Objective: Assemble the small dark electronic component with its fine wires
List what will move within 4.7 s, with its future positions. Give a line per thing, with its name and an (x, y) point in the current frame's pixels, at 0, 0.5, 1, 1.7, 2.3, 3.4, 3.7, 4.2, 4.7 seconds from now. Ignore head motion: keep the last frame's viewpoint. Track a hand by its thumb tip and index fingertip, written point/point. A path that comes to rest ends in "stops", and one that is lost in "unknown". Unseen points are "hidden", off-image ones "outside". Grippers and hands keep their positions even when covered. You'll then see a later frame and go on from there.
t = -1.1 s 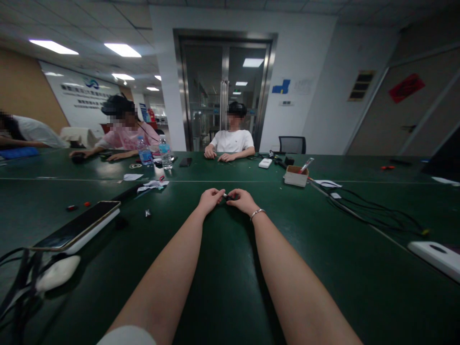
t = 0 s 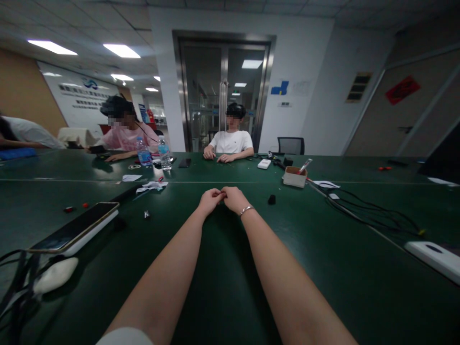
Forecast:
small silver connector: (250, 190) (277, 186) hidden hidden hidden hidden hidden hidden hidden
right hand: (224, 198)/(221, 196) (273, 189)/(276, 187) (278, 196)/(280, 196) (279, 193)/(279, 194) (277, 194)/(276, 193) (282, 195)/(285, 196) stops

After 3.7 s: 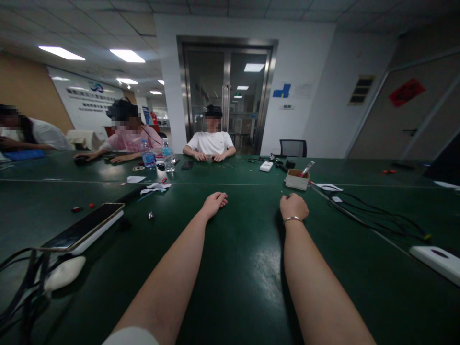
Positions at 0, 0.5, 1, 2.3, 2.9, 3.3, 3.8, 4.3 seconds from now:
small black electronic component: hidden hidden hidden (289, 197) (286, 199) (272, 198) (233, 199) (231, 200)
right hand: (285, 196)/(287, 198) (286, 200)/(288, 201) (286, 199)/(289, 201) (285, 194)/(290, 196) (284, 199)/(288, 199) (266, 198)/(270, 198) (227, 200)/(226, 202) (228, 201)/(227, 199)

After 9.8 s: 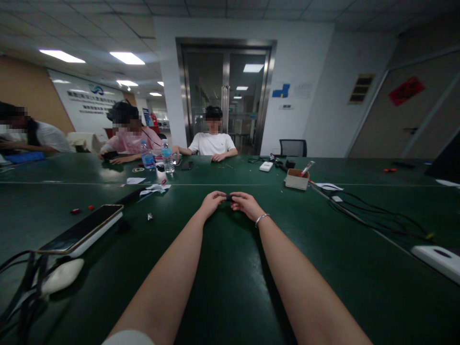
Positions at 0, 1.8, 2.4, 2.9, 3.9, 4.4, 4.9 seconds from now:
small shiny metal part: (149, 217) (138, 210) hidden hidden hidden hidden (223, 203)
small black plastic housing: (124, 226) hidden hidden hidden (140, 210) stops
left hand: (224, 196)/(226, 196) (137, 213)/(135, 209) (119, 219)/(116, 214) (115, 223)/(113, 220) (143, 210)/(134, 204) (222, 193)/(220, 191) (227, 199)/(223, 198)

